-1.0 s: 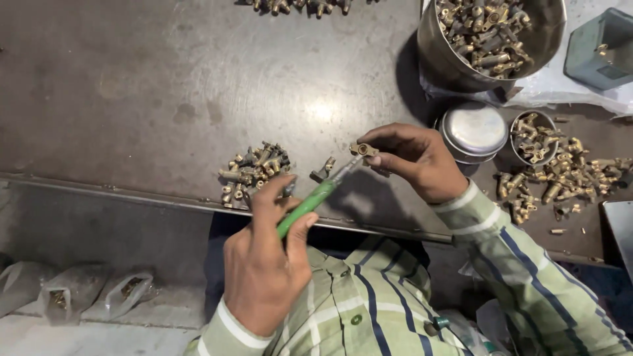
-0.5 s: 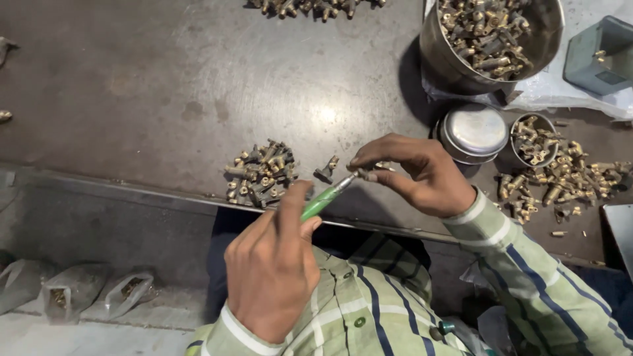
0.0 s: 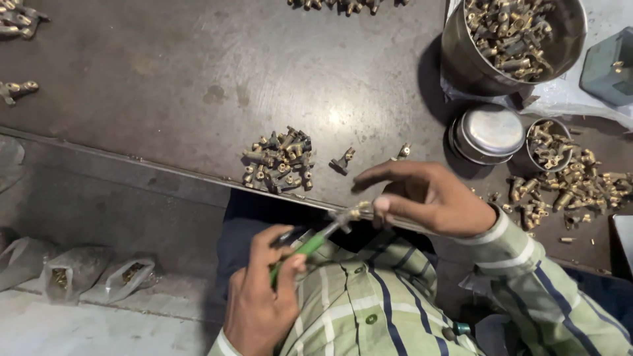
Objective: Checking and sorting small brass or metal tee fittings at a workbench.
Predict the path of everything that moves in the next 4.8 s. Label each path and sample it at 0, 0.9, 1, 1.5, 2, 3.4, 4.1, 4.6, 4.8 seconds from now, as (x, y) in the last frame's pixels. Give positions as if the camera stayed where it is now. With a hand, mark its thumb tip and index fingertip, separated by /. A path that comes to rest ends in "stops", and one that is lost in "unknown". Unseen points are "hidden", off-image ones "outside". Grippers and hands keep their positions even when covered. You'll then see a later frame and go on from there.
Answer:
green-handled screwdriver: (310, 246) (380, 191) (409, 200) (455, 232) (463, 229) (340, 188) (351, 168) (360, 179) (364, 182)
brass tee fitting: (403, 153) (403, 153) (403, 153) (403, 153) (403, 153) (401, 155) (396, 139) (396, 144) (401, 150)
small brass insert: (360, 210) (403, 122) (402, 123) (397, 163) (402, 163) hidden hidden hidden hidden
left hand: (295, 255)/(284, 227) (376, 200)/(341, 152) (372, 204)/(343, 150) (339, 192)/(394, 135) (341, 191)/(403, 135) (311, 197)/(305, 160) (327, 186)/(322, 155) (348, 189)/(337, 159) (348, 193)/(343, 168)
right hand: (377, 211)/(358, 188) (393, 174)/(372, 162) (412, 173)/(394, 169) (435, 195)/(407, 171) (438, 183)/(401, 167) (417, 147)/(403, 130) (418, 135)/(399, 127) (417, 134)/(406, 126) (421, 134)/(410, 127)

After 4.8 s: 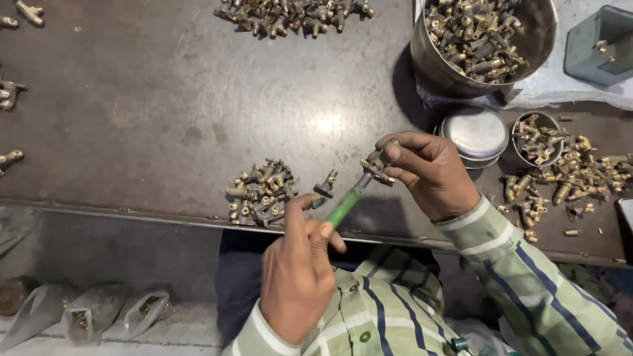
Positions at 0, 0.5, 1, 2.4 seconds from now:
green-handled screwdriver: (341, 210) (331, 211) (330, 217) (298, 210)
left hand: (326, 224)/(319, 198) (323, 221)/(306, 189) (311, 226)/(296, 201) (295, 220)/(269, 189)
right hand: (396, 151)/(385, 144) (398, 154)/(382, 140) (399, 165)/(391, 160) (545, 36)/(537, 17)

